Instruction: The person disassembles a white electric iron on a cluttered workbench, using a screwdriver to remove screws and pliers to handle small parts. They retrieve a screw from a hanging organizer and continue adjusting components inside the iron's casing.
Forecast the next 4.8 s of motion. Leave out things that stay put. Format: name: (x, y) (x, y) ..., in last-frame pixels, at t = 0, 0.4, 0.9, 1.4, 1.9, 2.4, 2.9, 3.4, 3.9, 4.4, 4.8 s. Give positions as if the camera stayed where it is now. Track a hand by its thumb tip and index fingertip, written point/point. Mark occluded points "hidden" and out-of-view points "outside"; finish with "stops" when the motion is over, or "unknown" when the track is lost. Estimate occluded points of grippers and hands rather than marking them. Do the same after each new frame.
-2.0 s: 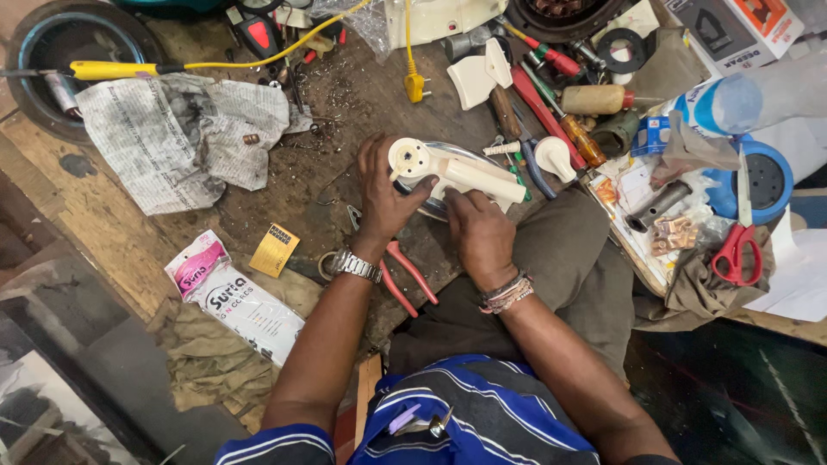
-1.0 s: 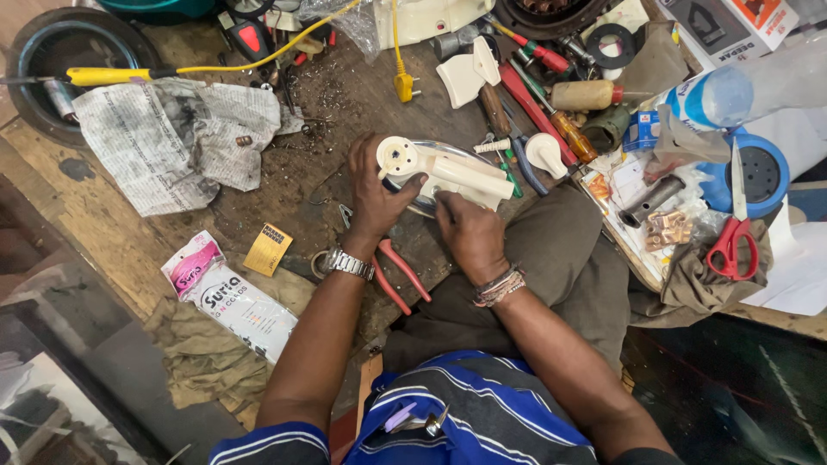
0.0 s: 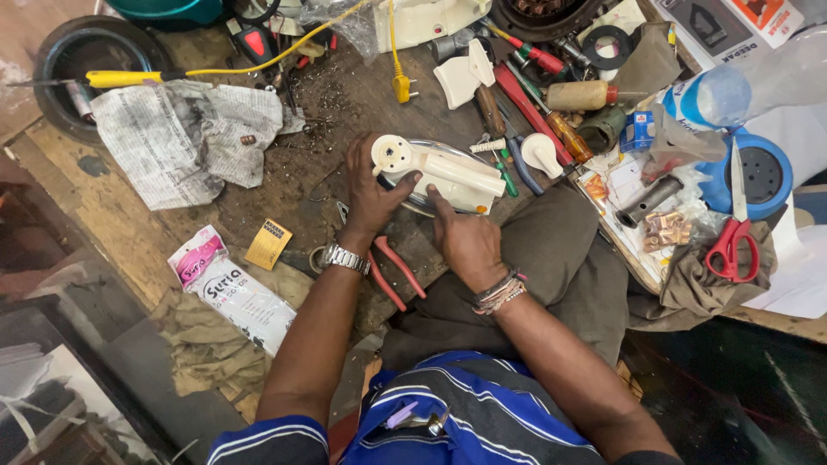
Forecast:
left hand: (419, 175)/(380, 129) (418, 167)/(376, 122) (418, 160)/(378, 115) (424, 157)/(384, 113) (427, 160)/(387, 114) (426, 163)/(385, 117) (427, 162)/(385, 116) (424, 161)/(384, 115) (419, 161)/(383, 120) (365, 187)/(380, 198) (364, 186)/(380, 204)
right hand: (436, 219)/(430, 187) (431, 235)/(430, 193) (433, 230)/(434, 213) (423, 189)/(425, 174) (432, 183)/(437, 176) (429, 192)/(432, 180) (431, 196)/(436, 179) (430, 186)/(435, 180) (462, 186)/(453, 156) stops

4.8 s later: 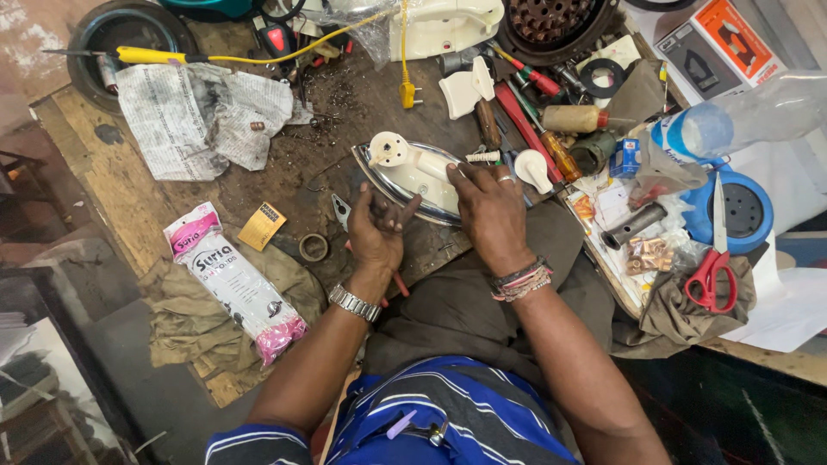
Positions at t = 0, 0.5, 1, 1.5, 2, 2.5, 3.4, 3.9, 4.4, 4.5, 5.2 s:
small metal screw: hidden hidden hidden hidden (423, 251) (423, 255) (422, 252) (427, 250) (440, 238) stops
left hand: (363, 186)/(377, 206) (392, 176)/(391, 182) (407, 187)/(399, 191) (432, 208)/(432, 198) (412, 260)/(418, 243) (411, 261)/(416, 245) (417, 263)/(417, 243) (425, 256)/(426, 245) (419, 215)/(414, 212) (418, 213)/(413, 212) (409, 235)/(412, 214)
right hand: (462, 195)/(450, 167) (463, 195)/(451, 166) (462, 196)/(450, 167) (462, 196)/(450, 168) (429, 268)/(427, 236) (429, 264)/(428, 248) (429, 261)/(428, 245) (434, 255)/(434, 243) (448, 243)/(453, 234) stops

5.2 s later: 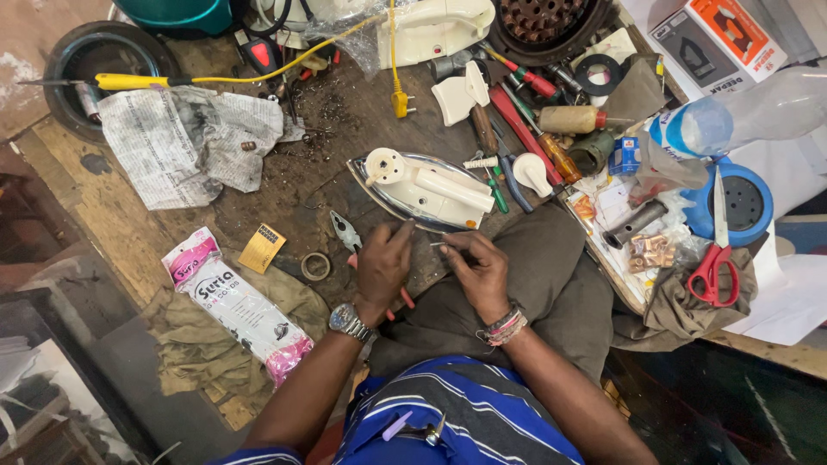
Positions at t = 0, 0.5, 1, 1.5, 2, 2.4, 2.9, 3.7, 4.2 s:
small metal screw: (437, 244) (435, 246) (437, 253) (456, 273) (450, 274) (452, 254) hidden hidden hidden
left hand: (409, 240)/(411, 219) (413, 238)/(419, 214) (435, 263)/(429, 257) (446, 284)/(430, 270) (437, 280)/(418, 281) (438, 289)/(421, 277) (446, 291)/(431, 276) (450, 290)/(439, 276) (450, 288)/(438, 278)
right hand: (444, 250)/(446, 238) (442, 251)/(445, 239) (444, 254)/(445, 242) (464, 277)/(467, 268) (459, 277)/(461, 266) (459, 254)/(461, 243) (441, 207)/(436, 202) (435, 201)/(438, 202) (433, 202)/(434, 200)

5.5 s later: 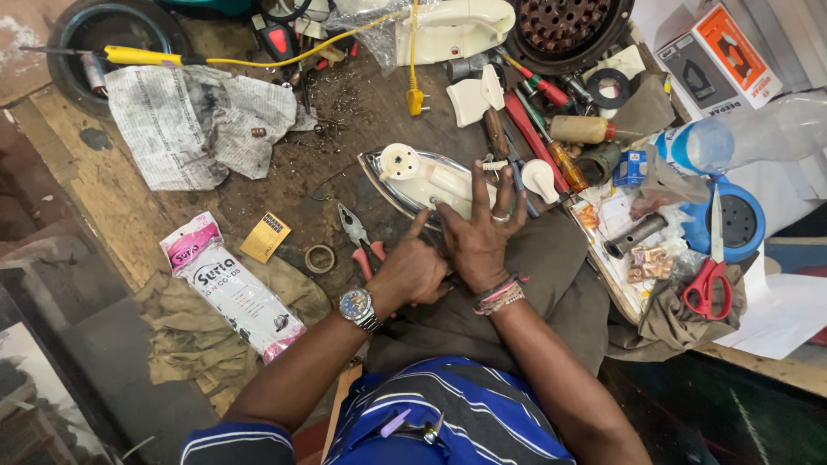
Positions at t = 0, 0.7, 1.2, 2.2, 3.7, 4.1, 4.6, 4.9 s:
amber-handled screwdriver: (562, 159) (562, 159) (562, 159) (562, 159) (573, 156) (652, 170) (518, 202) (510, 200)
right hand: (443, 216)/(438, 203) (442, 214)/(432, 198) (444, 213)/(430, 198) (433, 206)/(433, 201) (581, 179)/(598, 164) (645, 161)/(736, 129) (505, 201)/(544, 163) (498, 197)/(533, 160)

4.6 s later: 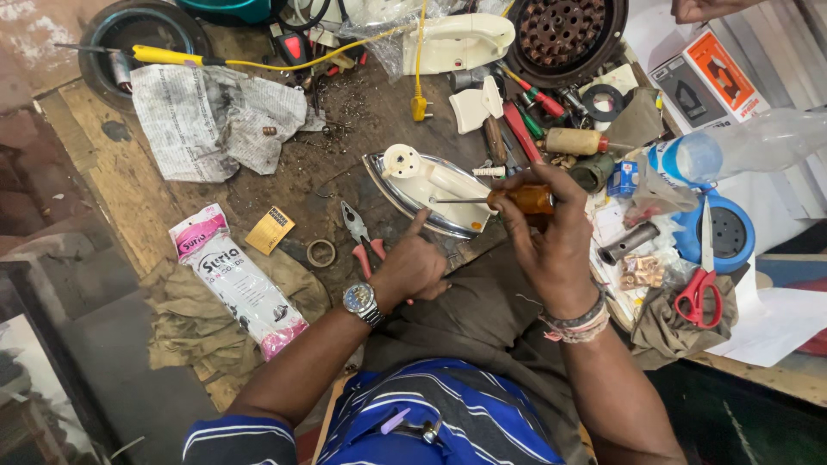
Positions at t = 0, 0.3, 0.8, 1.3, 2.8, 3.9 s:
amber-handled screwdriver: (512, 199) (505, 197) (503, 193) (454, 175) (564, 234) (551, 241)
left hand: (442, 288)/(429, 275) (443, 288)/(428, 274) (442, 288)/(428, 275) (440, 288)/(424, 275) (424, 218)/(427, 207) (420, 203)/(414, 205)
right hand: (501, 202)/(538, 165) (494, 198)/(527, 162) (486, 196)/(521, 161) (449, 189)/(444, 138) (564, 246)/(625, 214) (545, 252)/(600, 216)

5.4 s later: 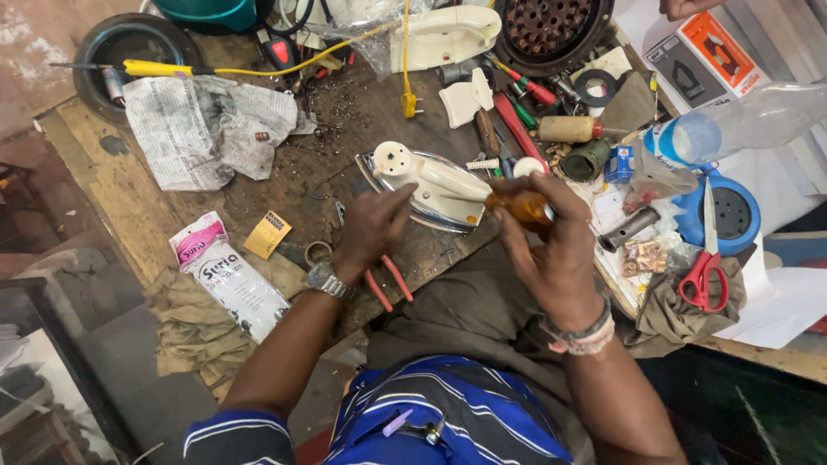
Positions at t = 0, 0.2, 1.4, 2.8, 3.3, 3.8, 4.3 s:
amber-handled screwdriver: (509, 204) (481, 175) (456, 162) (442, 168) (439, 172) (440, 166) (444, 180)
left hand: (412, 203)/(418, 184) (433, 197)/(436, 169) (435, 197)/(440, 178) (418, 192)/(422, 152) (417, 192)/(421, 152) (426, 190)/(423, 151) (399, 188)/(418, 156)
right hand: (499, 215)/(538, 172) (477, 188)/(498, 129) (451, 179)/(448, 121) (435, 178)/(422, 130) (427, 186)/(407, 143) (431, 191)/(411, 150) (447, 198)/(419, 166)

